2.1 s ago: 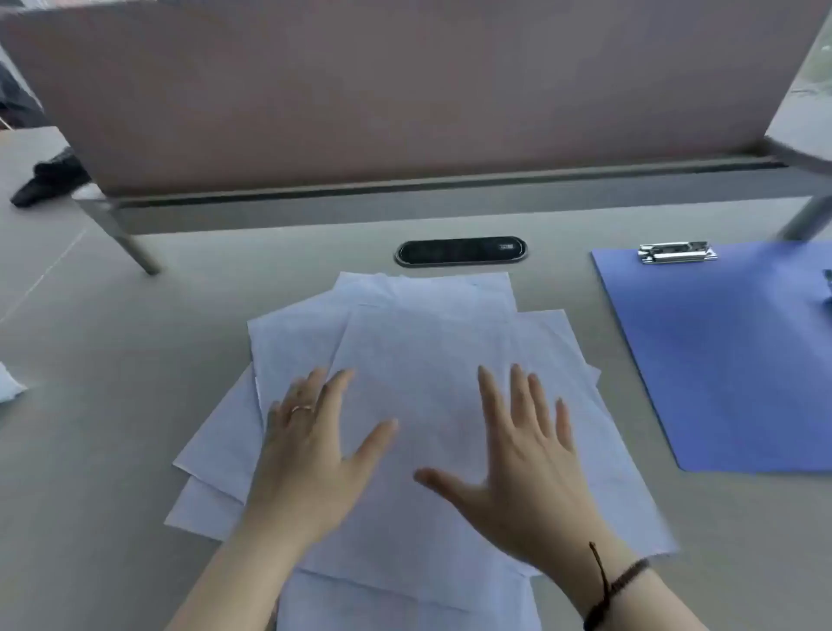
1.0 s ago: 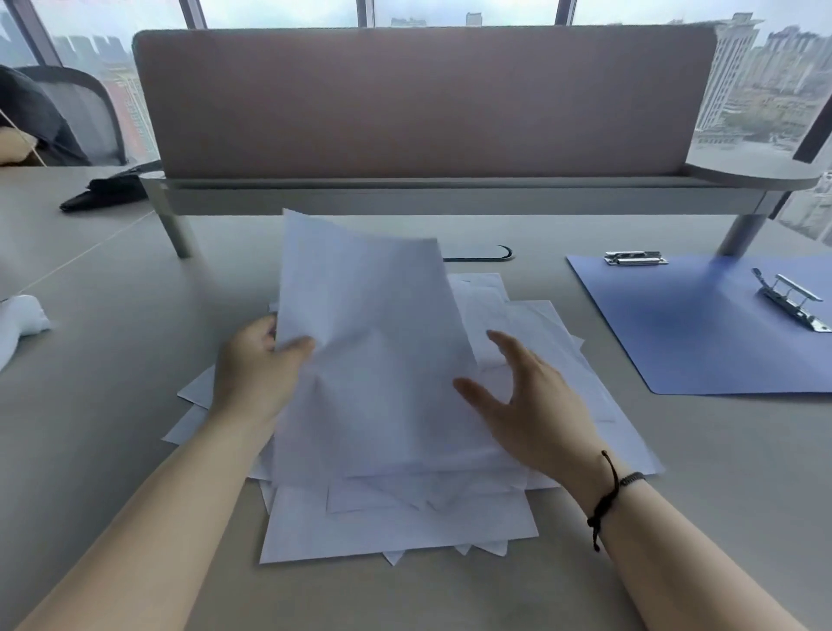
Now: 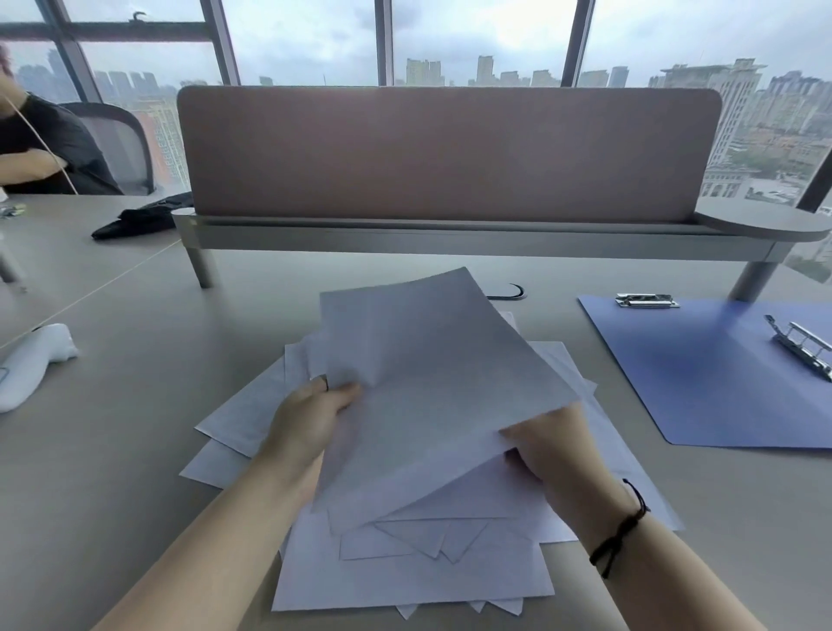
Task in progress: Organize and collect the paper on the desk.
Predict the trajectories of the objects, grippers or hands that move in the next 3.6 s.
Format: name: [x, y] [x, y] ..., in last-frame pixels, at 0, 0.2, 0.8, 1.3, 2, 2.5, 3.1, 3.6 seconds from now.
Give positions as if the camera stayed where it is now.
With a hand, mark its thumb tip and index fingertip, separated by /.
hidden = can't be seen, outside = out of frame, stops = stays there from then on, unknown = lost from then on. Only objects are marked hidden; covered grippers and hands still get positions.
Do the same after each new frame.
white paper sheets (gathered stack): [422, 384] [403, 370] [319, 321] [363, 328] [399, 373] [412, 384] [334, 325] [419, 367]
white paper sheet: hidden hidden [399, 396] [399, 396] [484, 299] hidden hidden hidden
white paper sheet: hidden hidden hidden hidden hidden hidden [426, 376] [414, 440]
left hand: [363, 390]/[369, 380] [338, 360]/[344, 365] [326, 356]/[323, 355] [342, 385]/[347, 383] [339, 363]/[343, 351] [349, 371]/[361, 368] [317, 391]/[331, 379] [372, 396]/[395, 398]
right hand: [500, 431]/[510, 434] [514, 432]/[490, 430] [515, 369]/[498, 377] [483, 376]/[510, 359] [514, 397]/[495, 385] [506, 398]/[476, 387] [427, 457]/[462, 410] [463, 426]/[461, 421]

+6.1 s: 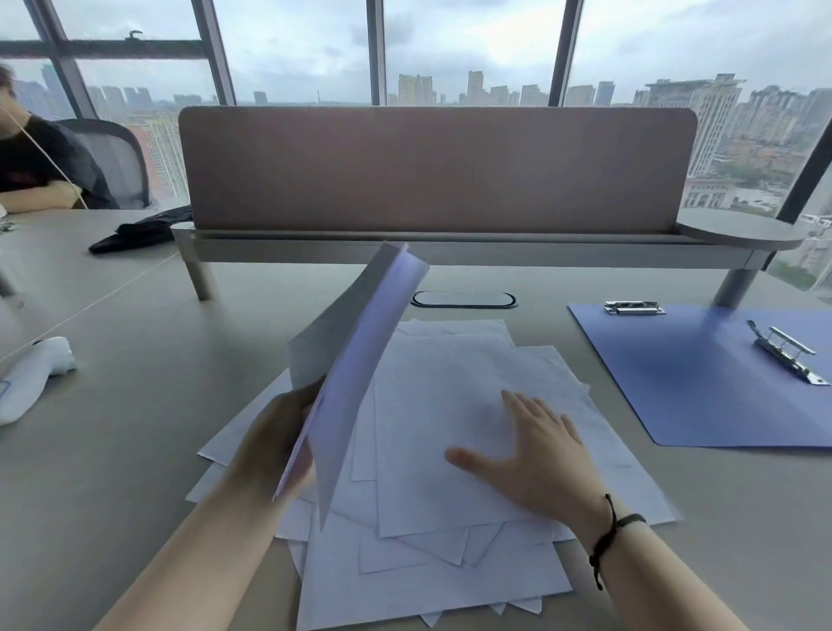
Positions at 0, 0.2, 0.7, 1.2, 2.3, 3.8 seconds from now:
white paper sheets (gathered stack): [348, 358] [352, 360] [419, 431] [421, 405] [348, 313] [338, 319]
white paper sheet: [455, 436] [456, 434] [491, 373] [489, 321] hidden hidden
white paper sheet: hidden hidden hidden hidden [464, 430] [442, 410]
left hand: [326, 386]/[340, 392] [330, 381]/[342, 388] [367, 388]/[377, 381] [351, 374]/[363, 364] [315, 351]/[328, 349] [328, 366]/[343, 356]
right hand: [449, 447]/[504, 386] [441, 463]/[510, 383] [496, 422]/[528, 368] [507, 397]/[494, 384] [552, 346]/[520, 349] [493, 415]/[470, 425]

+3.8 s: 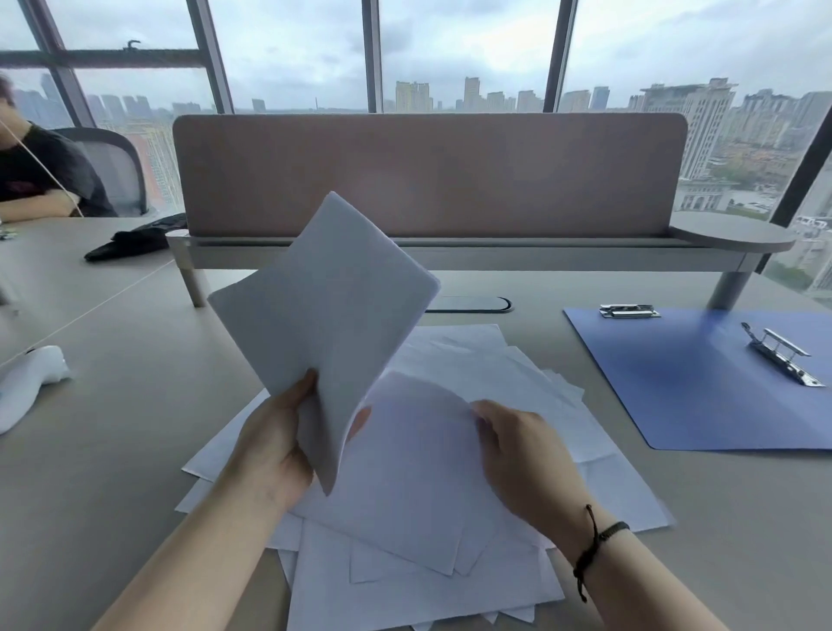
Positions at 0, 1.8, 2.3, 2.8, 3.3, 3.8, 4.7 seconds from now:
white paper sheets (gathered stack): [331, 325] [306, 325] [390, 367] [405, 389] [512, 335] [421, 385] [419, 419]
white paper sheet: [403, 501] [385, 457] [485, 334] hidden hidden hidden hidden
white paper sheet: hidden hidden hidden hidden [417, 455] [379, 504] [411, 551]
left hand: [321, 373]/[336, 363] [310, 372]/[304, 366] [329, 371]/[338, 355] [345, 376]/[335, 337] [384, 421]/[352, 382] [381, 449]/[367, 405] [314, 362]/[355, 398]
right hand: [487, 421]/[464, 431] [399, 412]/[435, 390] [494, 425]/[467, 386] [473, 424]/[460, 421] [518, 420]/[499, 395] [494, 398]/[488, 404] [487, 419]/[483, 420]

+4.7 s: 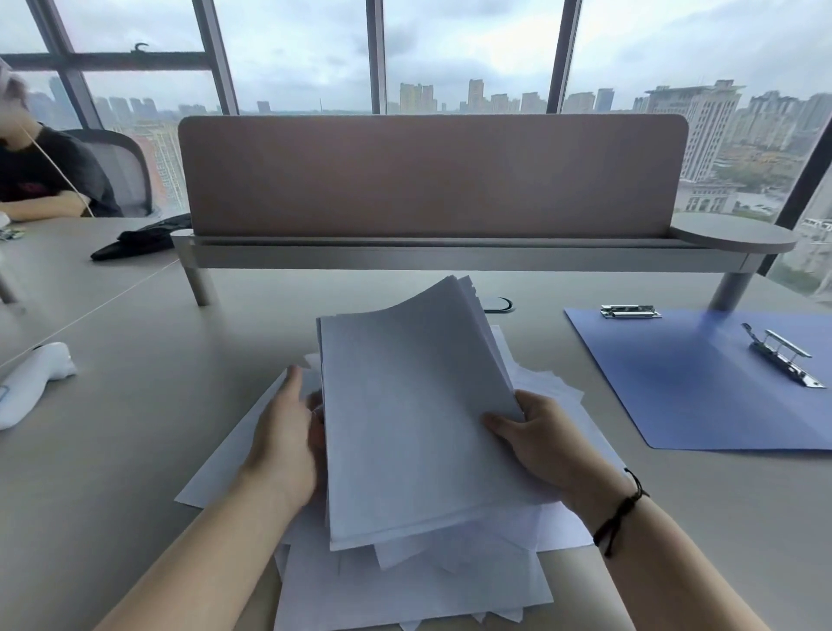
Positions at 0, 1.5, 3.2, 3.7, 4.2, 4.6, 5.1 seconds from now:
white paper sheets (gathered stack): [419, 416] [342, 309] hidden [345, 336] [357, 339] [378, 366] [389, 360]
white paper sheet: hidden hidden [427, 447] [426, 477] [477, 362] [421, 477] hidden
left hand: [315, 359]/[355, 395] [306, 352]/[308, 351] unknown
right hand: [486, 417]/[482, 418] [550, 343]/[527, 363] [451, 441]/[498, 387] [456, 450]/[519, 416] [503, 400]/[490, 379] [483, 399]/[454, 380] [482, 422]/[455, 393]

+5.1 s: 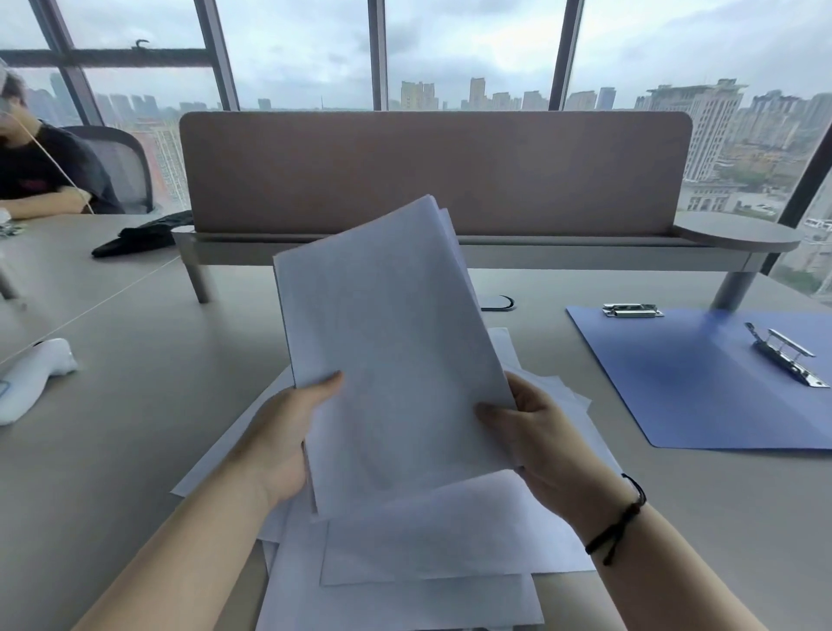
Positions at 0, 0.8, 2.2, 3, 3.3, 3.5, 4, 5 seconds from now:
white paper sheets (gathered stack): [390, 358] [319, 333] [370, 349] [398, 396] [417, 403] [423, 418] [428, 300] [305, 316]
white paper sheet: [442, 527] [430, 482] [448, 411] hidden hidden hidden hidden hidden
white paper sheet: [397, 604] [397, 604] [397, 604] [436, 538] [435, 545] hidden hidden hidden
left hand: [346, 379]/[361, 371] [309, 373]/[334, 374] [323, 369]/[314, 343] [349, 388]/[348, 363] [370, 396]/[363, 368] [369, 403]/[370, 379] [347, 356]/[371, 348] [302, 369]/[308, 375]
right hand: [484, 420]/[457, 391] [442, 471]/[474, 403] [518, 370]/[508, 363] [483, 414]/[469, 392] [497, 393]/[475, 380] [502, 364]/[473, 382] [522, 338]/[508, 316] [455, 560]/[435, 425]

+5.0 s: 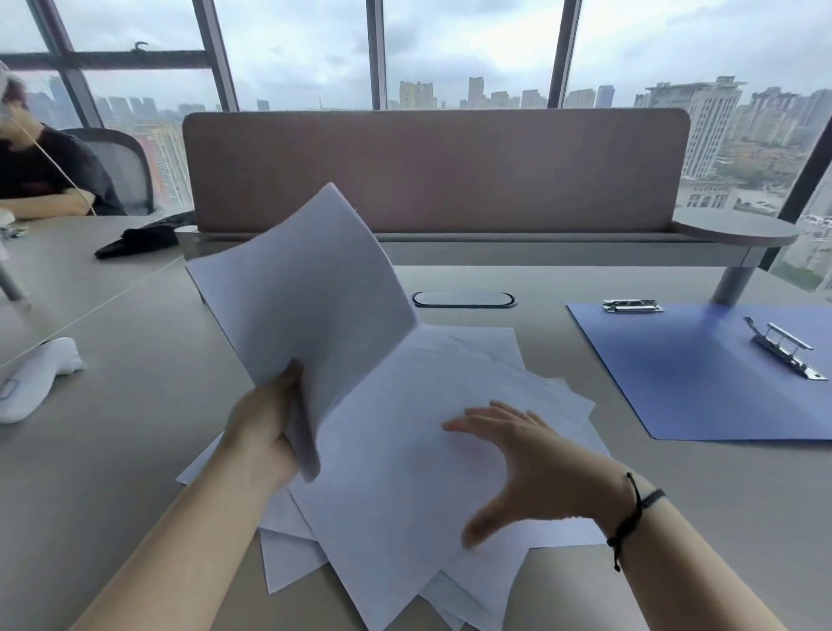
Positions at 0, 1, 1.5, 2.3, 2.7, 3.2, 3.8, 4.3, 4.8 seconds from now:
white paper sheets (gathered stack): [309, 312] [343, 336] [349, 336] [344, 332] [413, 364] [432, 379] [322, 329] [345, 336] [364, 336]
white paper sheet: [397, 475] [397, 475] [405, 475] [425, 453] [544, 327] hidden hidden hidden hidden
white paper sheet: [487, 572] [487, 572] [487, 572] [487, 572] [487, 572] [487, 572] [487, 572] [447, 469] [456, 456]
left hand: [307, 365]/[313, 370] [326, 375]/[342, 375] [332, 374]/[342, 372] [324, 367]/[337, 366] [355, 379]/[368, 373] [377, 383]/[371, 346] [324, 373]/[328, 374] [332, 376]/[328, 382] [319, 357]/[330, 359]
right hand: [460, 548]/[438, 419] [464, 453]/[516, 369] [458, 455]/[513, 378] [480, 451]/[456, 430] [509, 381]/[493, 367] [492, 369]/[474, 363] [462, 432]/[516, 407] [467, 444]/[533, 404] [517, 392]/[498, 389]

